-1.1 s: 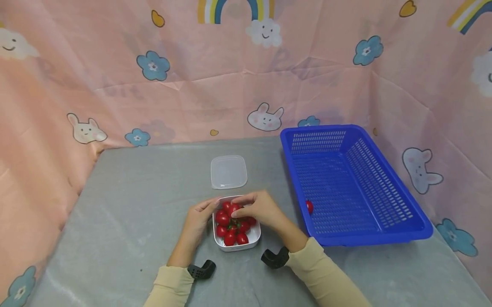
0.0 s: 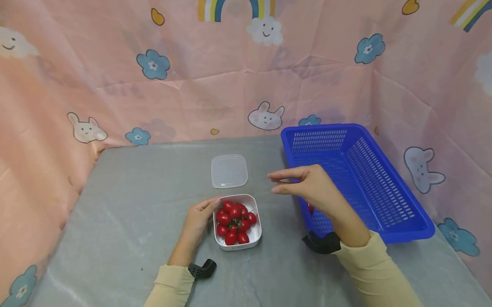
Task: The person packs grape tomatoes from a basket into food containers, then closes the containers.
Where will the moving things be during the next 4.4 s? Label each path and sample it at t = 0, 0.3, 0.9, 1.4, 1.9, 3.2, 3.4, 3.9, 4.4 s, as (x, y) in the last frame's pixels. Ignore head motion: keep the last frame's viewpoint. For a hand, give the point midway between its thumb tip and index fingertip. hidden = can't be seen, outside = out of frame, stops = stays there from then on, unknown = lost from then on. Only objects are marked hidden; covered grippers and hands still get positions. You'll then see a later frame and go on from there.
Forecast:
red grape tomato: (311, 208) (311, 208) (311, 208) (311, 208) (311, 206) (311, 169) (294, 178) (258, 199) (243, 215)
right hand: (276, 182) (304, 167) (311, 177) (311, 192) (312, 201) (318, 165) (301, 174) (266, 195) (250, 210)

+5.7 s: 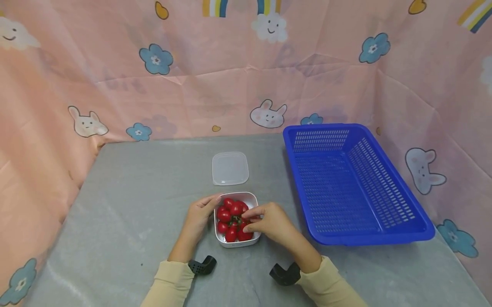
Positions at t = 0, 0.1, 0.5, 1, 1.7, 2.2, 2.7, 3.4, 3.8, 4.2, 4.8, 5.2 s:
translucent square plastic lid: (231, 168) (231, 168) (231, 168) (231, 168) (231, 168) (231, 169) (230, 165) (230, 162) (233, 170) (237, 179) (239, 203) (239, 212)
left hand: (229, 196) (229, 196) (230, 197) (226, 189) (215, 160) (219, 165) (220, 163) (219, 160) (221, 169) (224, 183) (224, 204) (225, 215)
right hand: (250, 224) (250, 221) (253, 186) (257, 152) (259, 161) (256, 165) (255, 161) (259, 156) (263, 166) (268, 177) (266, 196) (266, 204)

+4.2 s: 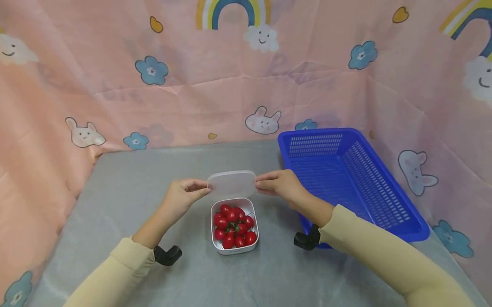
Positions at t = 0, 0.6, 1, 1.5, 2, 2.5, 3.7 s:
translucent square plastic lid: (231, 184) (234, 208) (235, 217) (234, 221) stops
left hand: (219, 189) (219, 209) (221, 221) (218, 221) (221, 214) (220, 210) (223, 227)
right hand: (263, 182) (261, 201) (262, 209) (261, 211) (261, 212) (257, 205) (262, 232)

